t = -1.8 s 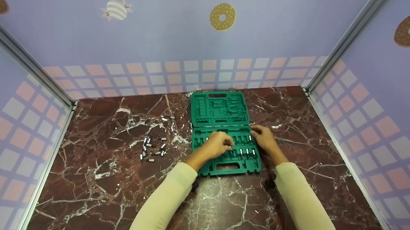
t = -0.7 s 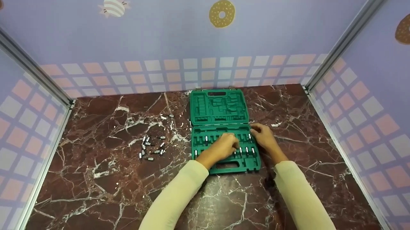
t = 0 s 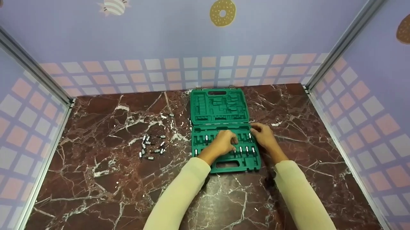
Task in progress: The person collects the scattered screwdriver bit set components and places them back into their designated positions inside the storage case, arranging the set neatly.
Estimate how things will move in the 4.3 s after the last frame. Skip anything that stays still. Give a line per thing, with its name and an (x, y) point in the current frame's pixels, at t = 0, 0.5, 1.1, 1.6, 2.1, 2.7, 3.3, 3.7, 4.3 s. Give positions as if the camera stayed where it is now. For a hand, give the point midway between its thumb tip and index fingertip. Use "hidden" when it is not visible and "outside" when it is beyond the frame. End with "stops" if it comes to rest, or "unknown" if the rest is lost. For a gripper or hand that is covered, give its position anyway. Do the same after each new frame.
left hand: (235, 144) (235, 143) (235, 142) (233, 138) (219, 133) (194, 133) (164, 137) (150, 141) (139, 149)

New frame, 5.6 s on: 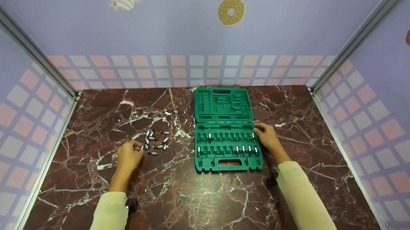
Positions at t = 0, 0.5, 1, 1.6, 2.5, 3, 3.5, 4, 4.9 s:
chrome screwdriver bit socket: (142, 148) (147, 144) (160, 142) (179, 138) (211, 140) (224, 142) (231, 144) (233, 147) (231, 149)
left hand: (139, 145) (144, 141) (158, 138) (178, 136) (209, 138) (222, 140) (230, 143) stops

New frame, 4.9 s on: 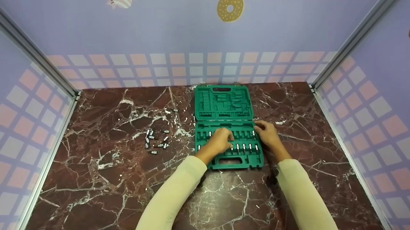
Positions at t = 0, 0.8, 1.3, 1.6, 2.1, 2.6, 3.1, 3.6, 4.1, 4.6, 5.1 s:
chrome screwdriver bit socket: (154, 152) (154, 152) (154, 152) (154, 152) (154, 152) (154, 152) (154, 152) (154, 152) (154, 152) (155, 151) (161, 147)
left hand: (231, 141) (231, 140) (225, 138) (215, 136) (197, 136) (178, 139) (163, 144) (157, 149) (155, 150) (155, 149) (160, 146)

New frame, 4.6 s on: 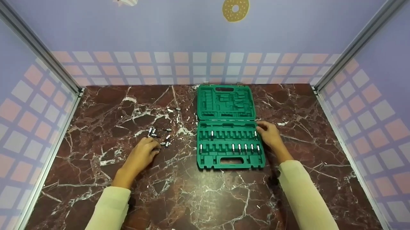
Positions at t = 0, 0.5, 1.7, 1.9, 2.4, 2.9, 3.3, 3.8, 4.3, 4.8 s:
chrome screwdriver bit socket: (158, 149) (164, 145) (201, 138) (208, 137) (222, 139) (228, 143) (229, 146) stops
left hand: (157, 147) (162, 144) (199, 136) (206, 136) (220, 137) (227, 141) (227, 144) (226, 143) stops

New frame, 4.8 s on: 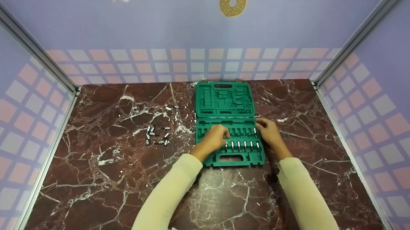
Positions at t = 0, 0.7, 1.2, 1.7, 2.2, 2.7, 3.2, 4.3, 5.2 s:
chrome screwdriver bit socket: (176, 107) (176, 107) (176, 107) (176, 107) (176, 107) (178, 106) (178, 107) (190, 117) (206, 129)
left hand: (227, 138) (223, 133) (202, 120) (183, 108) (178, 104) (178, 104) (175, 106) (188, 114) (205, 127)

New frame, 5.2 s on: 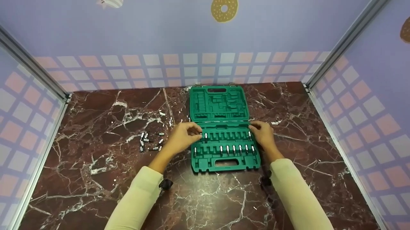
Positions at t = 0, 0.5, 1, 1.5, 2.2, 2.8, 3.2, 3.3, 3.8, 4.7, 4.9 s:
chrome screwdriver bit socket: (201, 134) (210, 144) (215, 148) stops
left hand: (199, 132) (208, 142) (214, 145) (215, 144) (215, 142) (215, 142) (209, 140) (208, 140) (189, 138) (152, 129) (141, 129)

